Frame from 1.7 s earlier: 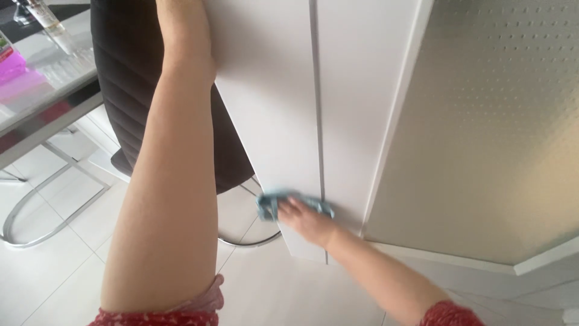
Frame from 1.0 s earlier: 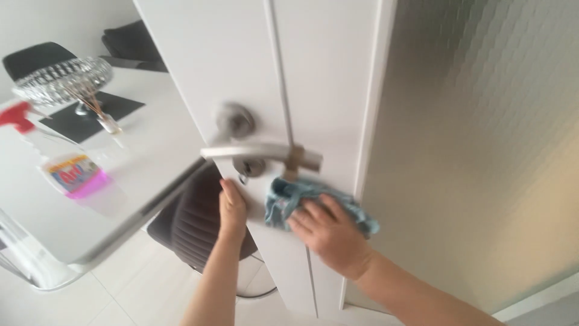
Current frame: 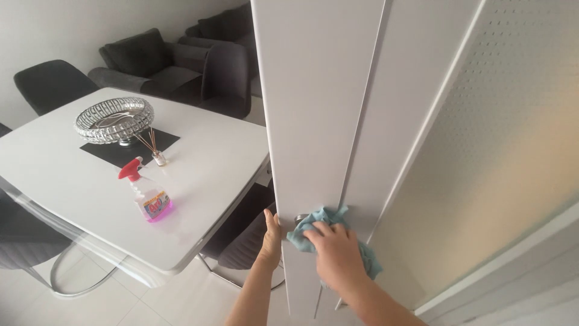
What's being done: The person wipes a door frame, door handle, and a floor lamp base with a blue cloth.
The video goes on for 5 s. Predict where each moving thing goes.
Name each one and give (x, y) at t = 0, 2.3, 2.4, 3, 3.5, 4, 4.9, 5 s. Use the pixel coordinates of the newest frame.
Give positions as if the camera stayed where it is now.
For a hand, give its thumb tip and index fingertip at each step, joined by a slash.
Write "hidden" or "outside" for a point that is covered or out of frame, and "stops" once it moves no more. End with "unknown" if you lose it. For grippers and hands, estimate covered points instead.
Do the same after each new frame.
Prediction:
blue cleaning cloth: (331, 237) hidden hidden (336, 194) (356, 148) (385, 134) (421, 99) (433, 80)
white door with frosted glass panel: (425, 163) outside outside outside outside hidden hidden hidden
left hand: (266, 212)/(287, 210) (270, 250)/(273, 258) (276, 247)/(280, 251) (335, 168)/(333, 166) (365, 135)/(365, 135) (389, 114)/(391, 116) (416, 75)/(419, 79) (418, 58)/(425, 68)

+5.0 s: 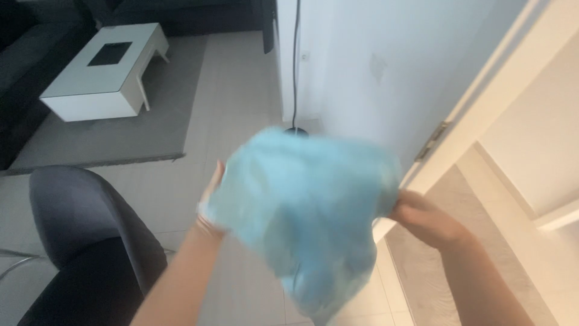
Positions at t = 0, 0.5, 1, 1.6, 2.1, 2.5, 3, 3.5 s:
blue cleaning cloth: (303, 213) (330, 218) (329, 208) (329, 196) (355, 224) (368, 233) (371, 233) (387, 217)
left hand: (251, 189)/(275, 183) (283, 211)/(279, 209) (276, 213)/(277, 204) (325, 182)/(333, 190) (346, 199)/(359, 203) (327, 200)/(329, 198) (360, 203)/(373, 219) (386, 201)/(386, 209)
right hand: (384, 213)/(366, 209) (382, 190)/(385, 192) (375, 209)/(376, 202) (308, 229)/(311, 211) (387, 234)/(369, 226) (429, 228)/(406, 231) (397, 218)/(383, 225) (382, 220)/(417, 209)

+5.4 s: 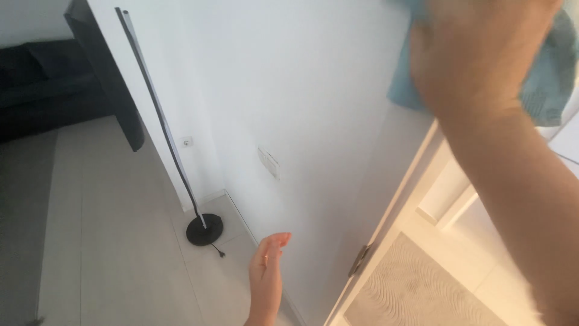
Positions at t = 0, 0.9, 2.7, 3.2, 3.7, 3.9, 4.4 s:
blue cleaning cloth: hidden (460, 164) (321, 304) (292, 312) (408, 257) (532, 198) (472, 222)
left hand: (274, 242)/(288, 238) (277, 261)/(291, 259) (203, 301)/(208, 298) (269, 313)/(267, 303) (315, 290)/(323, 289) (330, 287)/(338, 287) (291, 292)/(298, 288)

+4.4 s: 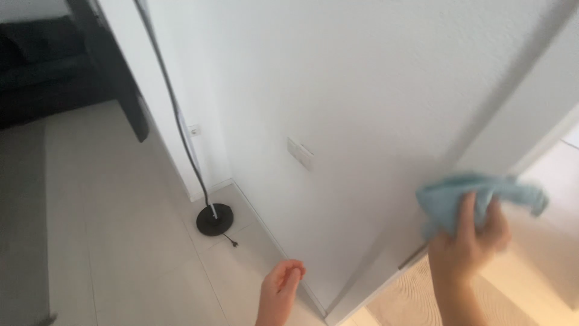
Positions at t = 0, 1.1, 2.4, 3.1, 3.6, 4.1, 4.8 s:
blue cleaning cloth: (475, 201) (298, 123) (203, 258) (146, 225) (176, 193) (189, 134) (201, 48)
left hand: (298, 270)/(304, 267) (228, 190)/(233, 188) (170, 245)/(183, 242) (104, 220)/(133, 215) (135, 182)/(137, 176) (183, 135)/(193, 129) outside/(205, 11)
right hand: (453, 224)/(468, 194) (289, 140)/(282, 125) (221, 240)/(227, 241) (187, 217)/(177, 222) (205, 193)/(207, 193) unknown

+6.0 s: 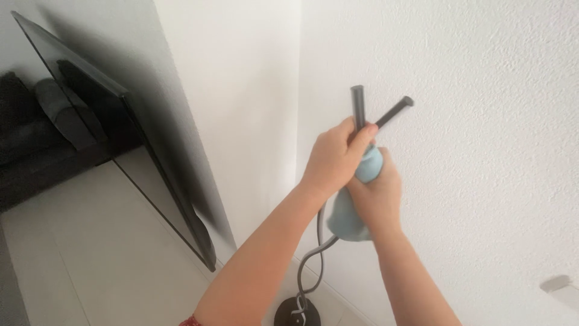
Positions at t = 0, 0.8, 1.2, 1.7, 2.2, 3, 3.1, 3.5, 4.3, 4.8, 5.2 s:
blue cleaning cloth: (356, 192) (380, 179) (366, 227) (343, 261) (365, 221) (336, 241) (335, 243) (368, 238) (366, 217) (364, 248) (404, 257)
left hand: (375, 129)/(372, 141) (375, 146)/(367, 151) (377, 153)/(367, 154) (380, 160)/(371, 166) (378, 174)/(364, 157) (363, 221)/(335, 188) (362, 221)/(335, 190) (364, 227)/(337, 196) (351, 234)/(347, 204) (411, 227)/(384, 169) (405, 223)/(368, 176)
right hand: (343, 172)/(362, 164) (397, 151)/(368, 153) (369, 160)/(343, 161) (373, 187)/(344, 181) (361, 207)/(368, 180) (330, 228)/(332, 225) (329, 231)/(332, 228) (375, 228)/(375, 222) (363, 200)/(371, 204) (363, 233)/(366, 231) (415, 244)/(417, 237)

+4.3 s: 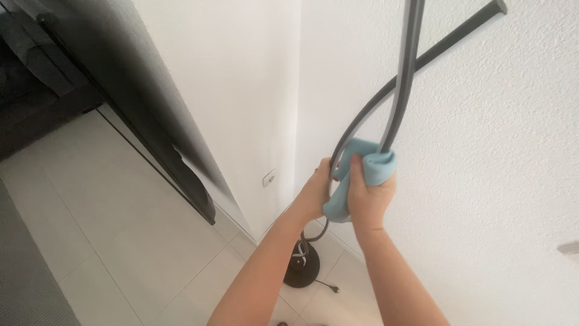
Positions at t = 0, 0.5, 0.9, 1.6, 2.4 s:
blue cleaning cloth: (357, 177) (354, 207) (393, 213) (365, 178) (354, 200)
left hand: (341, 195)/(336, 164) (405, 185)/(377, 126) (397, 180)/(359, 134) (343, 182)/(347, 146) (381, 198)/(354, 163)
right hand: (354, 159)/(362, 163) (353, 192)/(355, 190) (405, 200)/(405, 193) (364, 160)/(373, 158) (346, 200)/(354, 192)

